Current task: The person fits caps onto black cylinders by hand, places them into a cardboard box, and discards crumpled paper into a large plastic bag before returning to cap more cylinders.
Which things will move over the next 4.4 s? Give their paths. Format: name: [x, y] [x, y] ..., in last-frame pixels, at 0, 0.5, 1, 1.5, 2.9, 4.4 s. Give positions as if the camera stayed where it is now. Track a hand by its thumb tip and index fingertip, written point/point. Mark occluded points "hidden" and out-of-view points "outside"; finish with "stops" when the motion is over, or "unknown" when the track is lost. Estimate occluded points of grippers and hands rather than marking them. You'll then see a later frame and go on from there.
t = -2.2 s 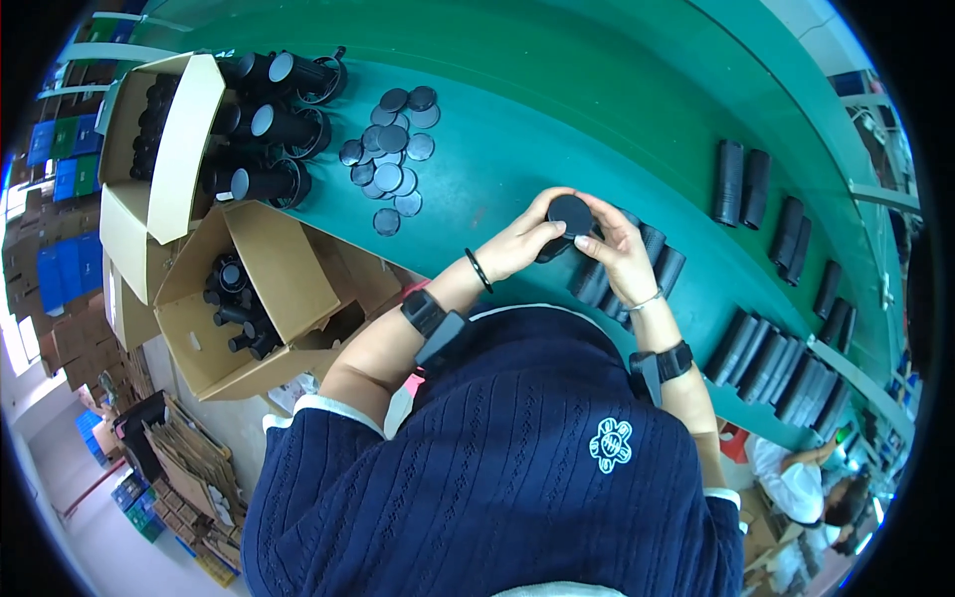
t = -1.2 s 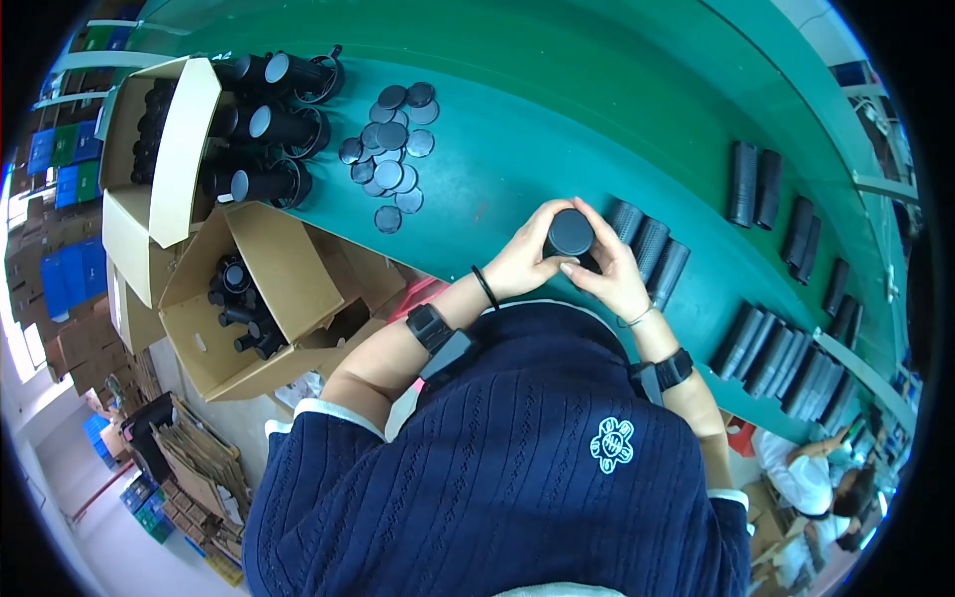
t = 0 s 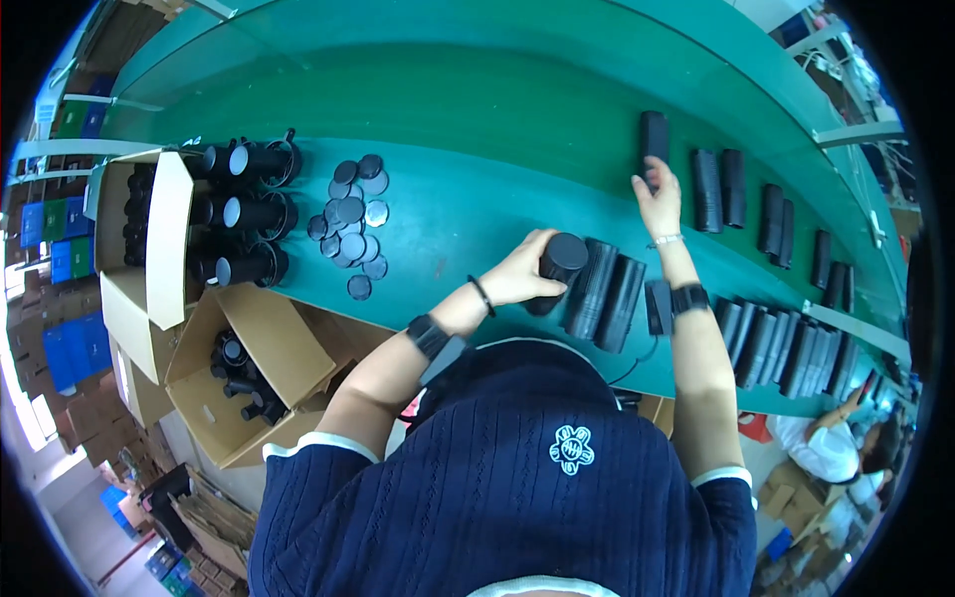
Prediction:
black cylinder: [654, 143] [668, 165] stops
black cylinder: [555, 272] [531, 276] [585, 160] [650, 147] stops
black cylinder: [591, 287] [591, 287] [591, 287] [552, 254] [583, 125] [583, 125]
black cylinder: [621, 303] [621, 303] [621, 303] [621, 303] [618, 307] [558, 234]
left hand: [565, 289]/[566, 234] [548, 299]/[546, 246] [554, 218]/[533, 196] [556, 292]/[556, 231] [538, 249]/[545, 239] [516, 270]/[506, 220]
right hand: [633, 183]/[643, 170] [558, 272]/[550, 249] [585, 201]/[609, 172] [588, 230]/[579, 221] [623, 274]/[644, 254] [571, 267]/[587, 217]

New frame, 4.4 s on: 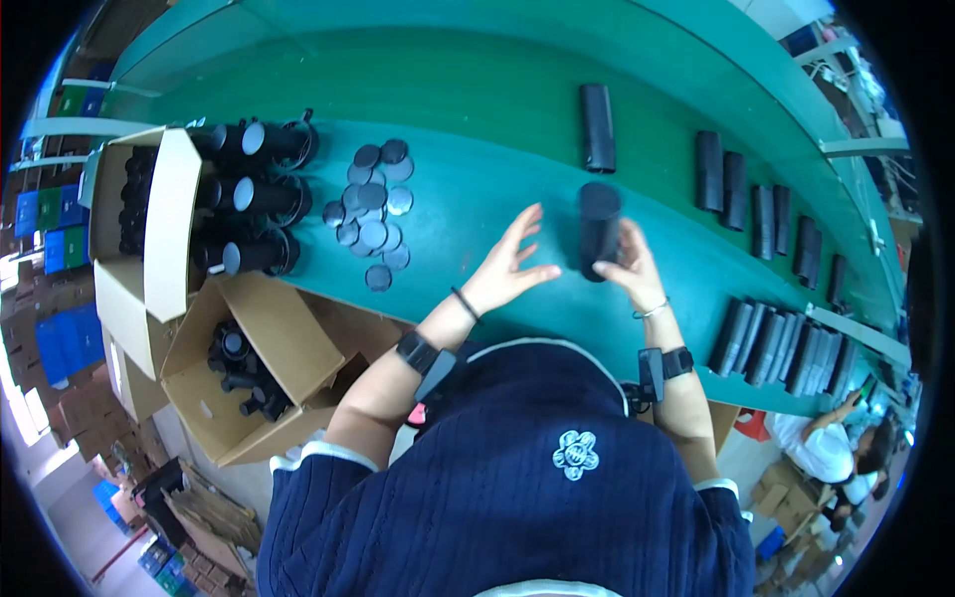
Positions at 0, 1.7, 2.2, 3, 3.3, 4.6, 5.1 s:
bunch of black cylinders: hidden [601, 373] [601, 373] [602, 381] [603, 385] [590, 378] [593, 432]
left hand: [555, 265]/[543, 215] [636, 387]/[633, 383] [637, 349]/[641, 334] [644, 372]/[638, 359] [642, 384]/[636, 370] [619, 370]/[610, 373] [618, 423]/[610, 426]
right hand: [602, 264]/[616, 216] [574, 452]/[575, 450] [608, 434]/[611, 445] [614, 431]/[609, 424] [625, 426]/[619, 419] [613, 412]/[613, 401] [619, 465]/[622, 450]

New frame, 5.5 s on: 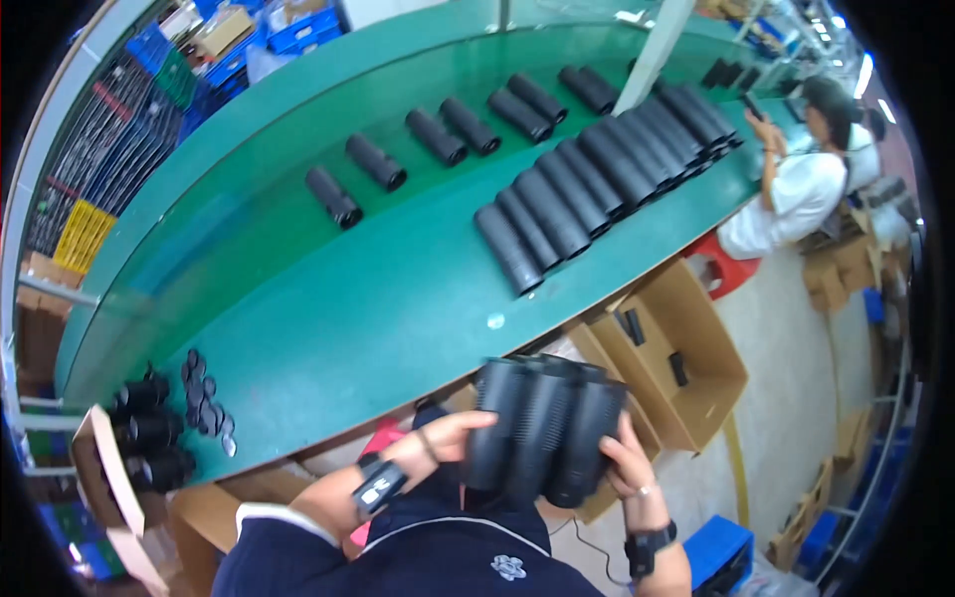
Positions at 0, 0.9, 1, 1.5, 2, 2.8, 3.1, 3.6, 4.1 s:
bunch of black cylinders: [543, 430] [325, 347] [325, 347] [323, 344] [315, 344] [283, 357] [256, 384] [236, 400] [236, 400]
black cylinder: hidden hidden hidden hidden hidden [239, 378] [220, 390] [224, 414] [215, 418]
left hand: [483, 415]/[509, 412] [257, 357]/[289, 348] [256, 357]/[286, 348] [263, 360]/[279, 355] [256, 369]/[266, 356] [234, 367]/[244, 360] [217, 385]/[216, 369] [247, 426]/[216, 387] [233, 433]/[212, 387]
right hand: [595, 439]/[596, 395] [332, 302]/[346, 291] [339, 301]/[353, 288] [357, 302]/[380, 270] [369, 334]/[373, 288] [367, 319]/[370, 293] [386, 305]/[389, 284] [413, 293]/[419, 266] [416, 297]/[424, 276]

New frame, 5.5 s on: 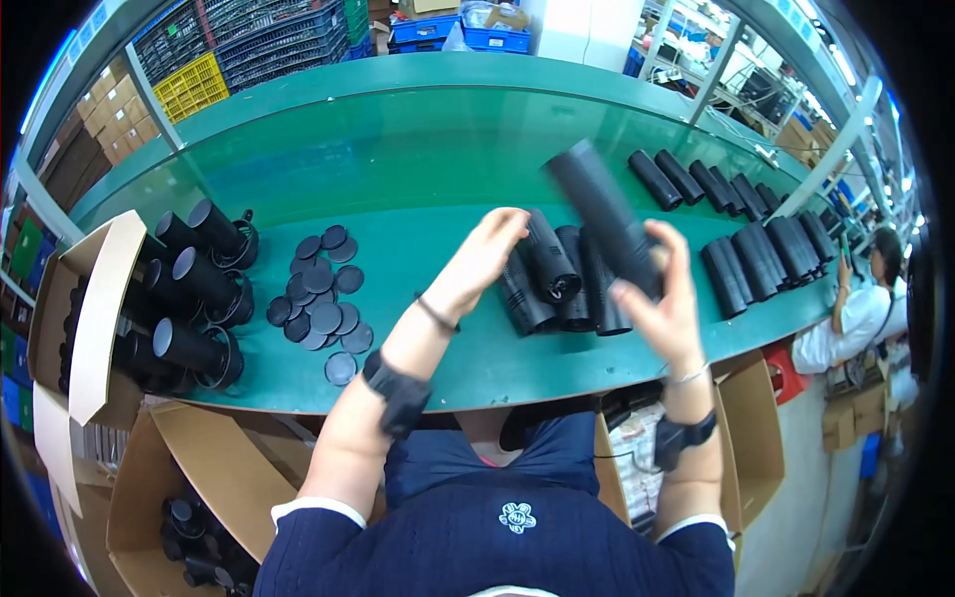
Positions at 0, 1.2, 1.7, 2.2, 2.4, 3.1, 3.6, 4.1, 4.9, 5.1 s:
black cylinder: [604, 216] [586, 170] [586, 170] [586, 170] [586, 170] [586, 170] [520, 147] [408, 163] stops
black cylinder: [522, 293] [462, 300] [461, 318] [578, 270] [655, 218] [461, 151] [428, 165] stops
black cylinder: hidden hidden hidden [518, 294] [500, 278] [434, 243] [415, 221] [421, 248] [371, 285] [353, 305]
left hand: [504, 209]/[517, 212] [483, 328]/[468, 265] [485, 335]/[466, 283] [478, 262]/[482, 241] [522, 270]/[483, 236] [453, 251]/[435, 214] [456, 256]/[428, 209] [474, 278]/[455, 224] [356, 265]/[388, 241] [347, 283]/[372, 266]
right hand: [618, 287]/[648, 219] [507, 280]/[489, 267] [488, 313]/[476, 285] [557, 342]/[588, 273] [642, 279]/[667, 231] [474, 174]/[478, 151] [533, 170]/[551, 137] [472, 218]/[461, 215] [449, 326]/[429, 269] [449, 329]/[413, 307]

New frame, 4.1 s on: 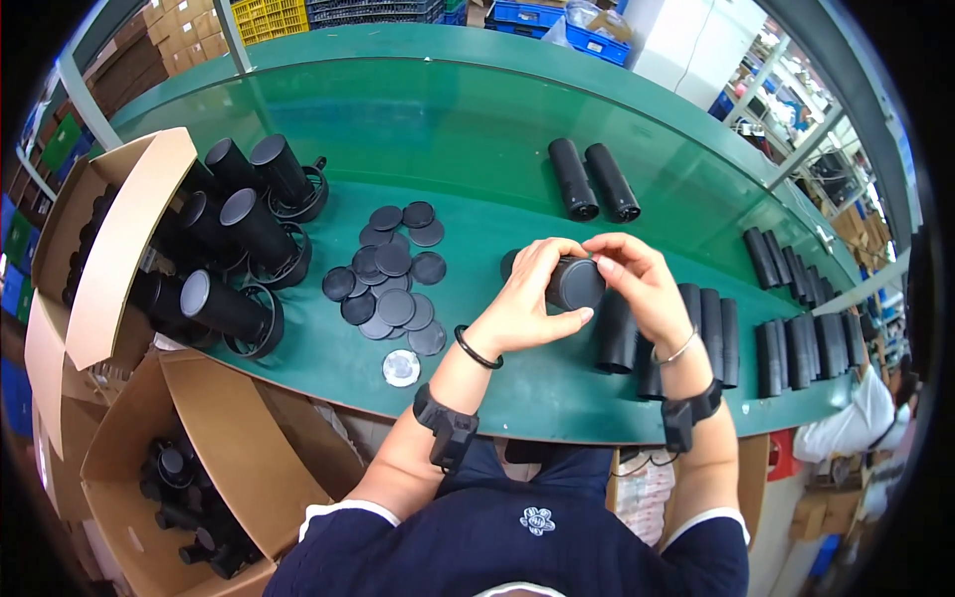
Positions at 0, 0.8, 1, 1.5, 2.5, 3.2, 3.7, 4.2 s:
black cylinder: [564, 281] [514, 316] [487, 335] [494, 263] [512, 188] stops
black cylinder: [616, 331] [616, 331] [616, 331] [616, 331] [584, 313] [529, 345] [536, 354] [486, 306]
left hand: [583, 313]/[580, 251] [472, 270]/[510, 251] [456, 288]/[485, 274] [394, 263]/[414, 222] [518, 304]/[517, 269] [544, 372]/[538, 306] [558, 377]/[555, 317] [467, 290]/[473, 242]
right hand: [603, 253]/[589, 244] [536, 351]/[542, 291] [534, 353]/[514, 328] [521, 304]/[552, 238] [579, 328]/[623, 254] [561, 338]/[544, 310] [591, 326]/[579, 316] [506, 364]/[521, 272]

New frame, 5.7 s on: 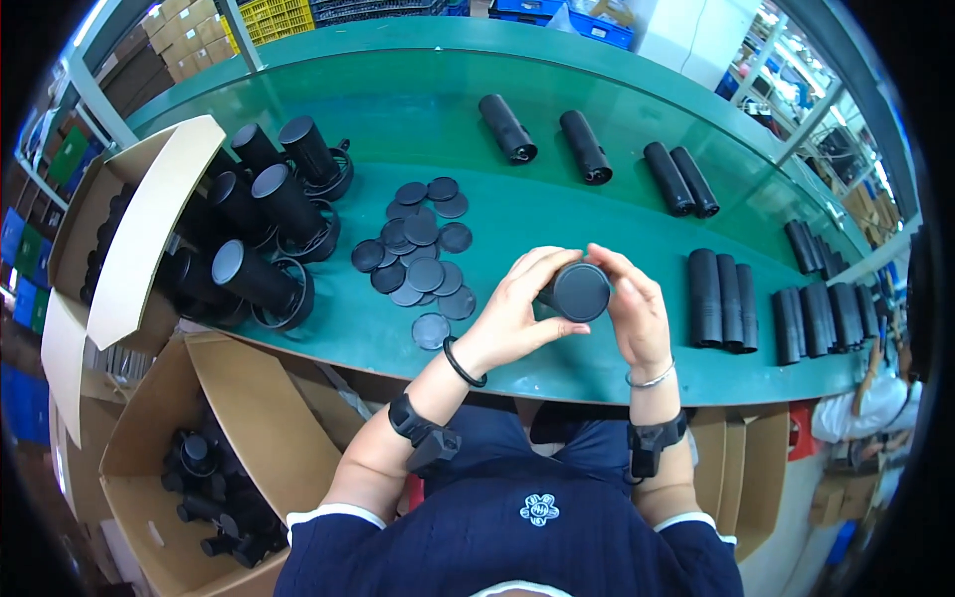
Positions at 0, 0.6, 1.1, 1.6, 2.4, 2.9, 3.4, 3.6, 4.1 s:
black cylinder: [576, 291] [538, 253] [464, 113] [471, 125] stops
black cylinder: [704, 297] [704, 297] [704, 297] [713, 284] [576, 303] [522, 245] [403, 113] [412, 111] [422, 125]
black cylinder: [728, 300] [728, 300] [728, 300] [728, 300] [728, 300] [728, 300] [728, 300] [728, 300] [704, 277]
left hand: [584, 330]/[578, 251] [502, 225]/[528, 209] [474, 216]/[449, 192] [512, 223]/[508, 211] [586, 339]/[578, 268] [468, 215]/[499, 199] [433, 219]/[402, 203] [431, 216]/[403, 201] [506, 236]/[496, 217]
right hand: [609, 291]/[597, 244] [556, 306]/[555, 217] [461, 136]/[470, 118] [699, 300]/[721, 250] [602, 296]/[582, 266] [551, 305]/[568, 225] [412, 150]/[419, 119] [433, 152]/[434, 122] [698, 295]/[724, 250]

